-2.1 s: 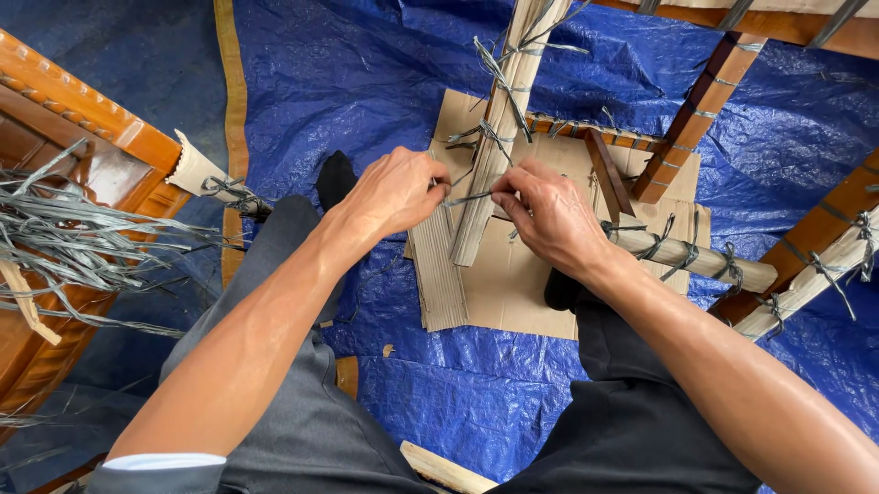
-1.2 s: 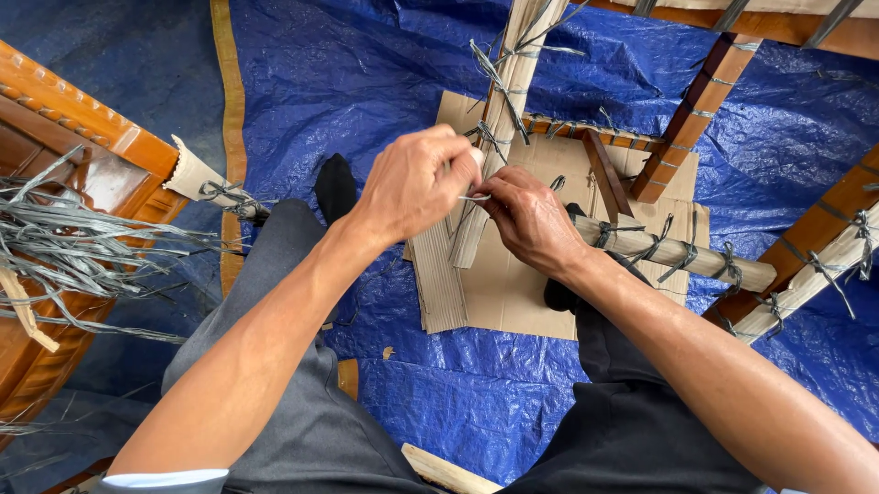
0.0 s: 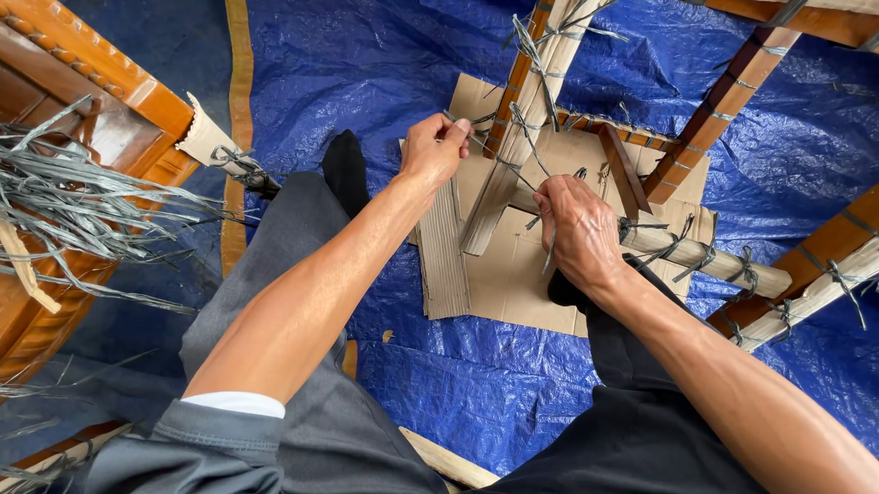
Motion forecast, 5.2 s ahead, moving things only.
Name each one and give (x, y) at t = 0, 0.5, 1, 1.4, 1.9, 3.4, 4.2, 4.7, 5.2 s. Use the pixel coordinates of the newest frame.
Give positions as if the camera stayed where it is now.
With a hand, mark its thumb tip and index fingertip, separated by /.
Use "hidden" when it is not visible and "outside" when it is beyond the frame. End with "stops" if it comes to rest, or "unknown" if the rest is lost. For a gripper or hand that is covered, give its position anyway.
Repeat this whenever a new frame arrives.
grey plastic tying string: (508, 165) (506, 170) (505, 159) (495, 173) (502, 166) (503, 129) stops
left hand: (465, 121)/(468, 140) (482, 152)/(478, 168) (500, 144)/(501, 151) (498, 172)/(499, 162) (498, 171)/(490, 169) (425, 160)/(423, 158) (410, 285)/(391, 281) (443, 217)/(440, 211) (378, 275)/(366, 265)
right hand: (538, 194)/(548, 196) (513, 154)/(522, 156) (500, 173)/(503, 166) (500, 171)/(509, 168) (506, 166)/(514, 157) (528, 190)/(554, 148) (566, 194)/(574, 169) (558, 207)/(564, 198) (549, 212)/(556, 202)

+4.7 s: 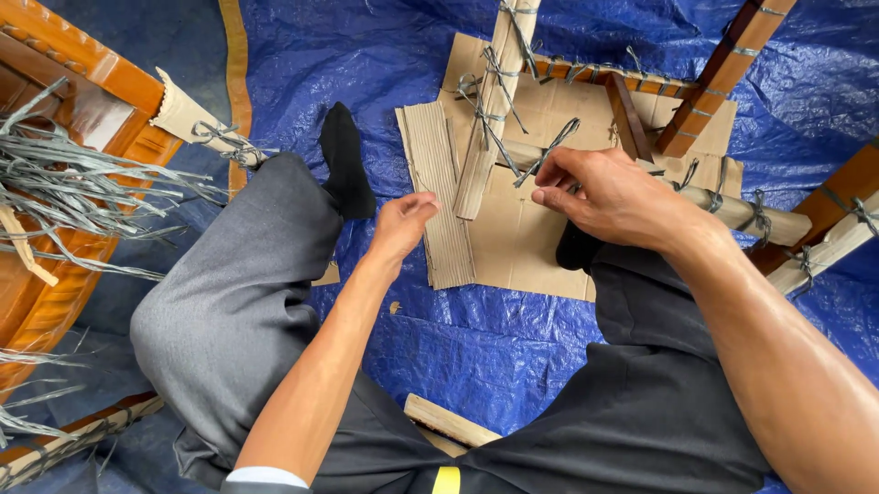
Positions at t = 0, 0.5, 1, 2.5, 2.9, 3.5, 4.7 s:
grey plastic tying string: hidden hidden hidden hidden outside (496, 135) (512, 199)
left hand: (437, 206)/(437, 200) (385, 265)/(374, 255) (403, 251)/(390, 233) unknown
right hand: (538, 193)/(547, 183) (529, 198)/(540, 188) (506, 204)/(518, 190) (494, 217)/(503, 194) (474, 204)/(482, 189) (519, 180)/(555, 124) (515, 196)/(501, 199)

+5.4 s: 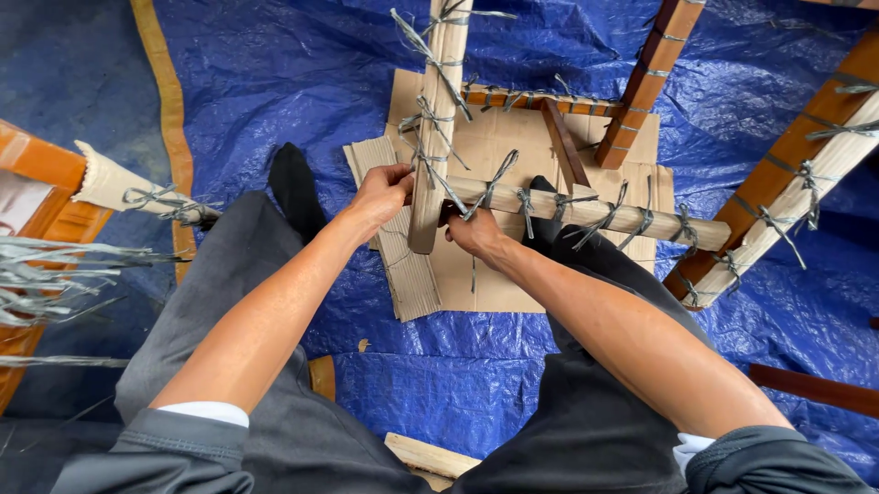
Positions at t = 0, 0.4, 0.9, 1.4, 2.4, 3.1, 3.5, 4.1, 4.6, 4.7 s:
grey plastic tying string: (446, 209) (410, 180) (418, 214) (433, 220) (433, 210) (435, 209) (432, 217) stops
left hand: (417, 173)/(429, 174) (381, 166)/(392, 165) (407, 221)/(404, 219) (430, 240)/(424, 239) (435, 205)/(442, 216) (400, 179)/(401, 187) (432, 221)/(433, 209) (426, 223)/(419, 201) (435, 234)/(424, 236) (429, 225)/(420, 227)
right hand: (449, 213)/(438, 225) (468, 217)/(458, 225) (438, 233)/(447, 229) (436, 223)/(436, 208) (439, 226)/(445, 216) (462, 233)/(463, 228) (434, 218)/(446, 218) (444, 224)/(439, 217) (435, 217)/(438, 209) (437, 222)/(432, 214)

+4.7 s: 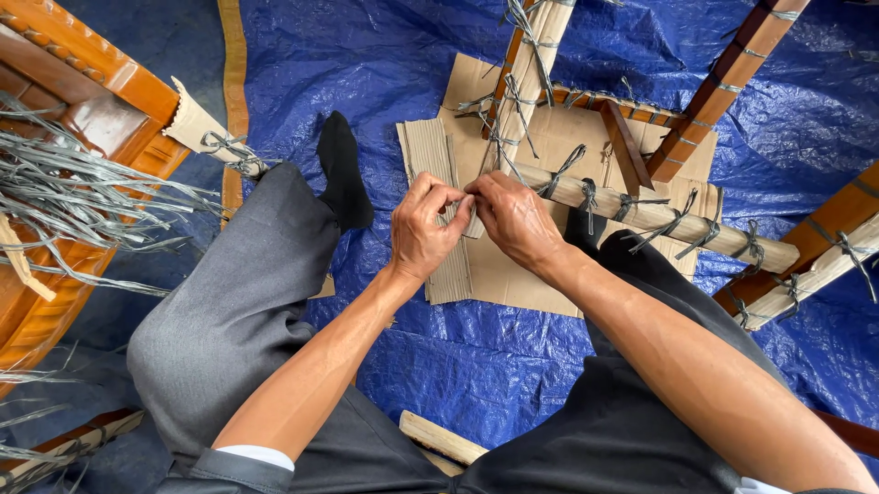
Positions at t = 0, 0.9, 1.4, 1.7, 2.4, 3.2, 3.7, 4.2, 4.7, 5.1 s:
left hand: (470, 200)/(461, 201) (465, 204)/(467, 190) (466, 194)/(458, 190) (459, 187)/(465, 171) (460, 190)/(464, 182) (465, 193)/(462, 185) (458, 175)/(458, 175) (460, 183)/(458, 186) (472, 191)/(469, 186) (461, 189)/(473, 174)

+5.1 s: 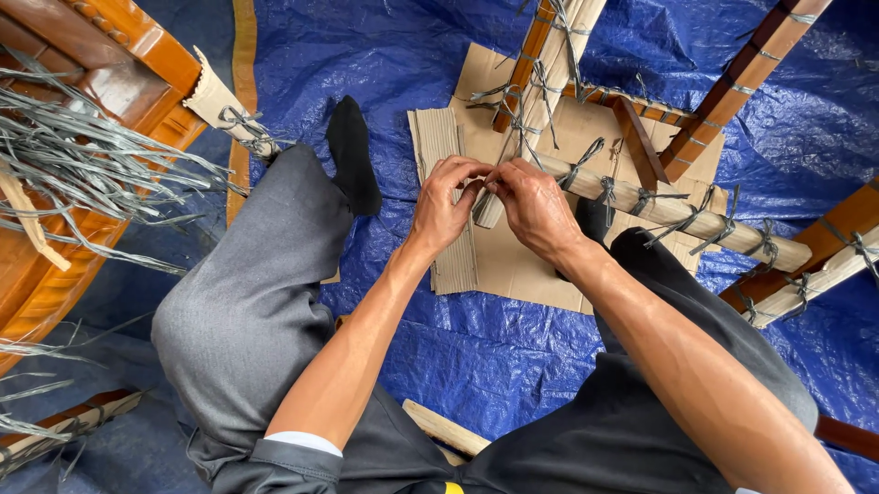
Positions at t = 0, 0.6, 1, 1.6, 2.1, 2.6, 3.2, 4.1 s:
grey plastic tying string: (486, 181) (488, 178) (489, 175) (486, 180) (487, 180) (507, 142) stops
left hand: (476, 181)/(490, 167) (487, 184)/(483, 177) (479, 181)/(488, 165) (481, 186)/(481, 176) (475, 171)/(471, 168) (463, 169)/(470, 159) (484, 188)/(480, 148) (477, 194)/(474, 171)
right hand: (493, 184)/(494, 182) (494, 187)/(499, 177) (499, 188)/(502, 178) (497, 191)/(499, 180) (503, 195)/(507, 182) (546, 155)/(557, 148) (488, 262)/(506, 233) (463, 281)/(474, 260)

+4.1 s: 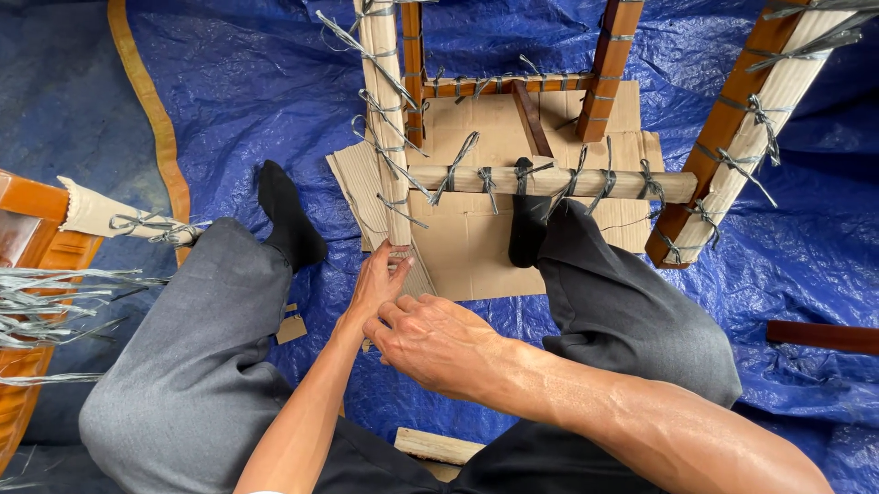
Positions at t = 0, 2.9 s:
wooden chair wrapped in cardboard: (591, 110) (578, 80)
left hand: (410, 260)/(402, 241) (416, 263)/(385, 252)
right hand: (385, 356)/(390, 332) outside

